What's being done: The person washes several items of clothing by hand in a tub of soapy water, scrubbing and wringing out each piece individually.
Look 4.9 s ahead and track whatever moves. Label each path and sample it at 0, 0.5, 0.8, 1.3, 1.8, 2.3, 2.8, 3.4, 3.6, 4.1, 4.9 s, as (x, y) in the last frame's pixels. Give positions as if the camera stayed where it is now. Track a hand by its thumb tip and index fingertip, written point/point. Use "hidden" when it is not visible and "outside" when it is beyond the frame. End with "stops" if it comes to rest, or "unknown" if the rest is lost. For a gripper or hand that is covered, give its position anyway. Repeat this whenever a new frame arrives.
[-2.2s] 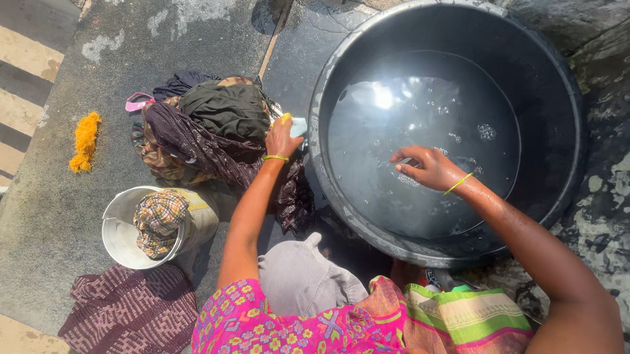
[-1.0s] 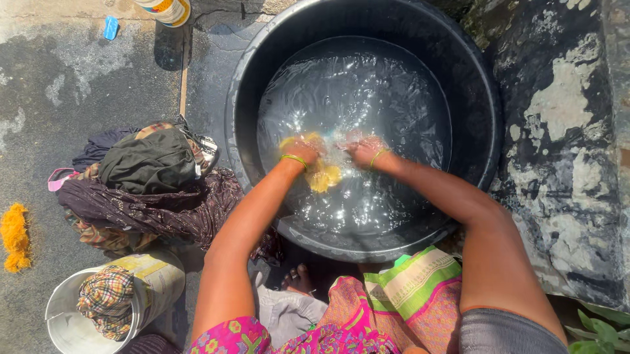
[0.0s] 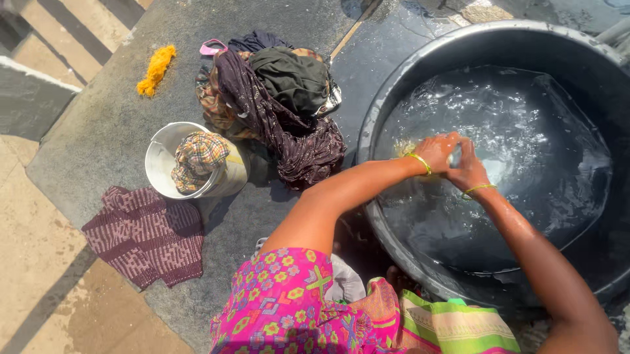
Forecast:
light blue and yellow cloth bunch: (468, 162) (484, 191) (469, 192) (462, 178) (463, 177) (537, 100) (503, 118) (472, 152) (473, 145) (490, 124) (502, 131)
left hand: (449, 161)/(453, 145) (459, 167)/(461, 151) (478, 146)/(467, 124) (463, 114)/(450, 114) (467, 101)/(460, 109) (462, 85)/(497, 116) (482, 147)/(486, 136) (460, 176)/(460, 167) (457, 164)/(456, 150) (464, 125)/(471, 112) (471, 171)/(465, 167)
right hand: (438, 169)/(454, 146) (433, 180)/(434, 168) (463, 163)/(461, 147) (418, 199)/(413, 172) (452, 158)/(457, 147) (536, 93)/(554, 70) (486, 161)/(499, 138) (470, 152)/(469, 128) (472, 143)/(475, 135) (471, 145)/(479, 139) (475, 145)/(474, 133)

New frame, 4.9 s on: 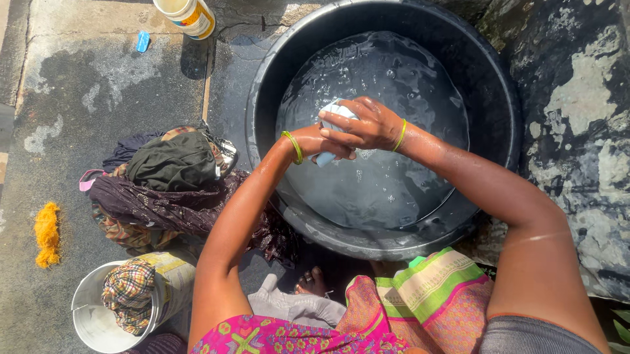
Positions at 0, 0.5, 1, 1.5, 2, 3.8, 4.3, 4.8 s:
light blue and yellow cloth bunch: (335, 123) (339, 130) (326, 135) (53, 307) (89, 291) stops
dark olive green garment: (171, 163) (171, 163) (171, 163) (171, 163) (171, 163) (385, 74) (333, 120) (332, 102)
left hand: (349, 158)/(345, 156) (346, 140)/(337, 133) (333, 149)/(320, 126) (102, 295)/(29, 320) (100, 290)/(90, 294) unknown
right hand: (338, 137)/(323, 132) (343, 126)/(346, 121) (339, 143)/(320, 123) (325, 160)/(309, 143) (334, 164)/(324, 153) (389, 96)/(387, 92) (424, 97)/(426, 78) (361, 150)/(353, 130)

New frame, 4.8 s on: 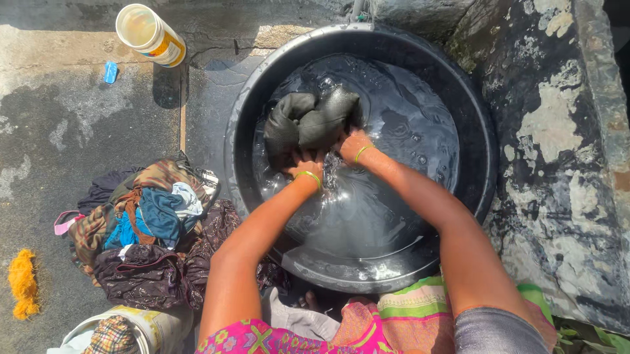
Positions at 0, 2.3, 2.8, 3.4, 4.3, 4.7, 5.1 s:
dark olive green garment: (310, 120) hidden (365, 100) (323, 133) (322, 143) (332, 126) (310, 133)
left hand: (328, 193)/(322, 150) (295, 145)/(273, 122) (293, 69)/(291, 36) (315, 170)/(313, 144) (299, 140)/(304, 124) (320, 119)/(288, 48) (319, 97)/(227, 41)

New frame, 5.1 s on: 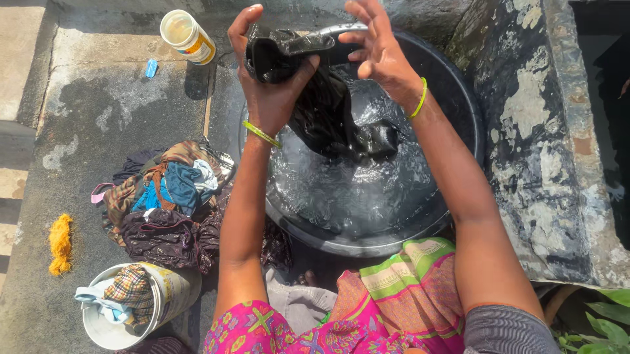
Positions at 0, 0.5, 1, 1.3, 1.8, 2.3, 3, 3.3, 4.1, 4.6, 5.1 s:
dark olive green garment: (315, 98) (313, 97) (350, 125) (354, 137) (362, 124) (375, 103) (337, 133) (337, 178) (334, 154) (343, 113) (327, 121)
left hand: (320, 61)/(259, 11) (254, 55)/(202, 37) (341, 160)/(327, 106) (360, 173)/(347, 125) (349, 179)/(341, 151) (375, 139)/(336, 79) (335, 122)/(344, 117) (351, 141)/(360, 152) (344, 121)/(354, 93) (353, 127)/(319, 77) (345, 105)/(323, 73)
right hand: (360, 73)/(349, 17) (369, 95)/(357, 106) (369, 134)/(367, 105) (368, 137)/(374, 122) (376, 140)/(374, 128) (365, 91)/(364, 68) (348, 108)/(325, 98) (344, 121)/(329, 114) (356, 132)/(362, 126) (357, 118)/(356, 107) (331, 155)/(315, 128)

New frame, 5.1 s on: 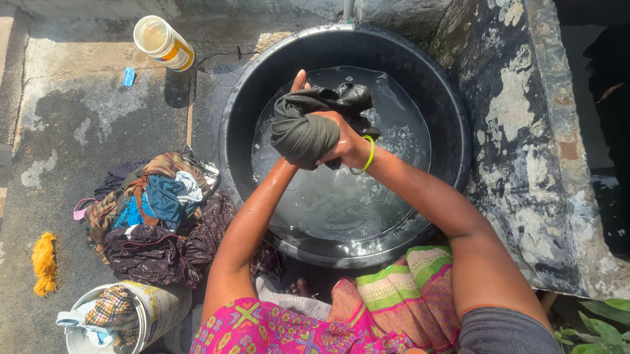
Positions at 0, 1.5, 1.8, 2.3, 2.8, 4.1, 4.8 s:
dark olive green garment: (310, 126) (352, 165) (348, 167) (144, 209) (105, 294) (93, 319) (93, 319)
teal, white and rust cloth bunch: (159, 201) (159, 201) (159, 201) (159, 201) (159, 201) (119, 145) (292, 128)
brown patterned scarf: (126, 192) (126, 192) (126, 192) (126, 192) (126, 192) (126, 192) (154, 186)
left hand: (329, 108)/(305, 76) (344, 124)/(366, 118) (339, 145)/(361, 138) (104, 222)/(78, 207) (153, 320)/(91, 328) (136, 170)/(61, 145) unknown
right hand: (315, 162)/(297, 134) (335, 89)/(329, 88) (330, 113)/(321, 104) (313, 120)/(308, 114) (312, 138)/(307, 136) (294, 141)/(286, 139) (285, 148)/(267, 123)

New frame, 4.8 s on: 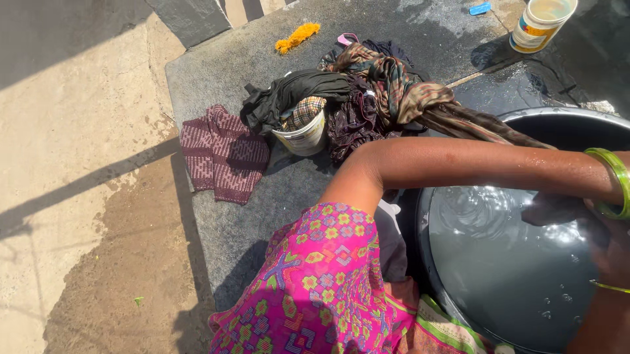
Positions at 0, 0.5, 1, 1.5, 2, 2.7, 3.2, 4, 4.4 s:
teal, white and rust cloth bunch: (575, 188) (618, 272) (504, 262) (514, 253) (540, 231) (512, 222) (526, 227) (502, 225) (559, 221)
brown patterned scarf: (442, 84) (441, 100) (430, 102) (417, 81) (399, 89) stops
right hand: (570, 194)/(583, 162) outside (472, 253)/(499, 241) (510, 245)/(518, 234) (625, 233)/outside (480, 258)/(485, 256) (520, 249)/(539, 223) (518, 239)/(523, 232) (593, 229)/(613, 214)

